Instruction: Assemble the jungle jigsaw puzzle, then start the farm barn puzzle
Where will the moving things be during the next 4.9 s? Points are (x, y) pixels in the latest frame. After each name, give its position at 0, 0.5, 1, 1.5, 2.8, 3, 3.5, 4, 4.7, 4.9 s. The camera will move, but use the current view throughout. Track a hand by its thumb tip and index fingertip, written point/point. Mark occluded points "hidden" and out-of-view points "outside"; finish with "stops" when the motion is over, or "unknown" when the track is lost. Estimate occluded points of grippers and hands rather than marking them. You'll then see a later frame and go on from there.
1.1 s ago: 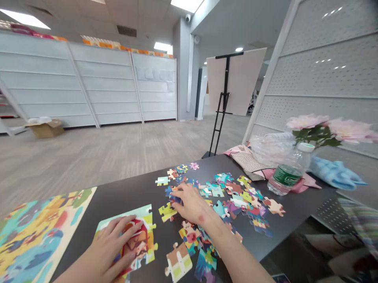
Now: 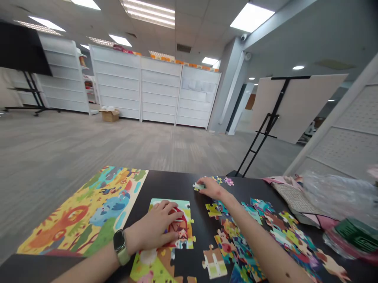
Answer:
pale blue and green sky puzzle piece: (198, 186) (194, 206) stops
lime green puzzle piece: (213, 210) hidden hidden hidden (213, 210) (209, 218) (204, 228) stops
left hand: (178, 237)/(185, 218) (176, 233)/(182, 214) (176, 231)/(182, 214) (177, 231)/(183, 215) (179, 229)/(183, 214) (179, 231)/(182, 216) (174, 230)/(180, 214) (173, 231)/(180, 214) (173, 231)/(180, 214) (170, 231)/(180, 216)
right hand: (199, 192)/(196, 185) (197, 211)/(191, 209) (194, 208)/(187, 208) (196, 208)/(188, 210) (218, 219)/(211, 207) (213, 228)/(209, 216) (259, 209)/(253, 205) (254, 247)/(247, 231) (277, 262)/(270, 244) (249, 252)/(248, 228)

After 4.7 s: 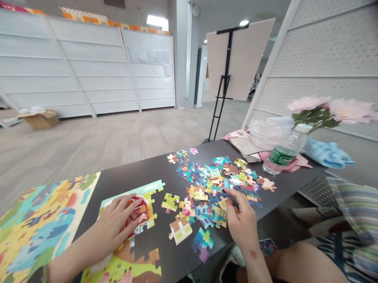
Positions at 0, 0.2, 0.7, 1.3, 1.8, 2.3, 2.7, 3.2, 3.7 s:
turquoise and brown puzzle piece: hidden hidden hidden hidden (202, 186) (145, 228) (138, 233) stops
right hand: (229, 202)/(224, 190) (209, 204)/(207, 185) (210, 208)/(201, 195) (206, 210)/(199, 197) (202, 188)/(197, 179) (151, 230)/(153, 219) (138, 241)/(147, 250) (136, 243)/(143, 250) (144, 252)/(138, 252)

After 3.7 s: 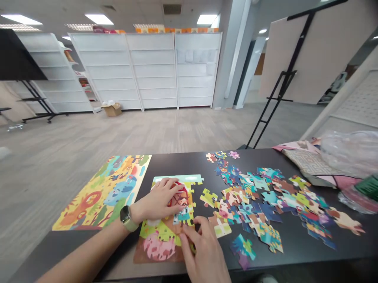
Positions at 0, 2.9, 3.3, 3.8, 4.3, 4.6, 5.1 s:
turquoise and brown puzzle piece: (182, 217) hidden hidden (175, 215) stops
green puzzle piece with pink and brown patch: hidden (288, 205) (287, 203) (287, 203) (259, 206) (196, 219) (193, 223)
left hand: (183, 210)/(186, 188) (184, 222)/(197, 209) (187, 223)/(199, 205) (182, 222)/(194, 192) (180, 231)/(190, 188) (179, 224)/(191, 188) (180, 223)/(190, 188)
right hand: (186, 233)/(179, 231) (300, 216)/(299, 203) (296, 214)/(294, 204) (296, 214)/(300, 206) (267, 225)/(265, 213) (203, 229)/(197, 226) (202, 232)/(196, 232)

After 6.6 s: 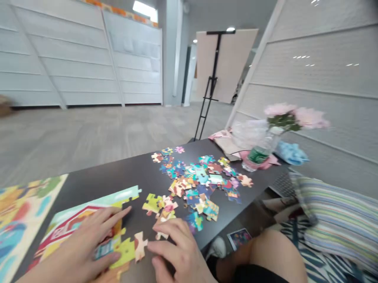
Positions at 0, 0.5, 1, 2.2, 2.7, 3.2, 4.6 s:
brown and green puzzle piece with white fence: (166, 222) (166, 222) (166, 222) (166, 222) (166, 222) (166, 222) (160, 242)
brown and green puzzle piece with white fence: hidden hidden (204, 207) (156, 239) (160, 242) (185, 225) (180, 235)
right hand: (163, 252)/(151, 248) (218, 213)/(218, 209) (202, 212)/(201, 201) (171, 268)/(161, 260) (173, 246)/(168, 234) (195, 231)/(189, 224) (191, 238)/(181, 238)

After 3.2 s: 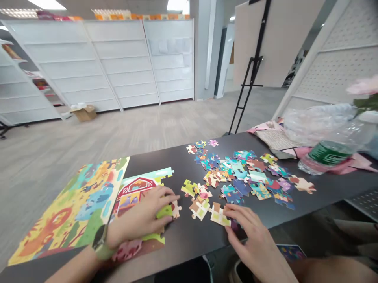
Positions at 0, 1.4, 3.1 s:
brown and green puzzle piece with white fence: (200, 208) (195, 223) (197, 229)
brown and green puzzle piece with white fence: (220, 215) (215, 222) (212, 223)
left hand: (172, 218)/(183, 200) (190, 234)/(200, 222) (171, 208)/(176, 202)
right hand: (230, 223)/(223, 214) (226, 228)/(216, 225) (206, 240)/(200, 235)

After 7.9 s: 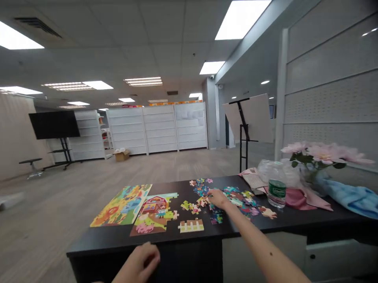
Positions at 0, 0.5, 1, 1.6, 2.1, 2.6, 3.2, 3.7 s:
brown and green puzzle piece with white fence: (185, 226) (185, 226) (184, 226) (183, 225) (177, 224) (183, 222) stops
brown and green puzzle piece with white fence: (204, 200) (191, 202) (164, 224) (168, 224) (169, 223) (172, 222) stops
right hand: (207, 196)/(207, 192) (195, 206)/(193, 203) (172, 228)/(166, 227) (187, 228)/(181, 224) (183, 229)/(175, 227) (200, 207)/(197, 208) (213, 198)/(214, 197) (215, 199)/(217, 198)

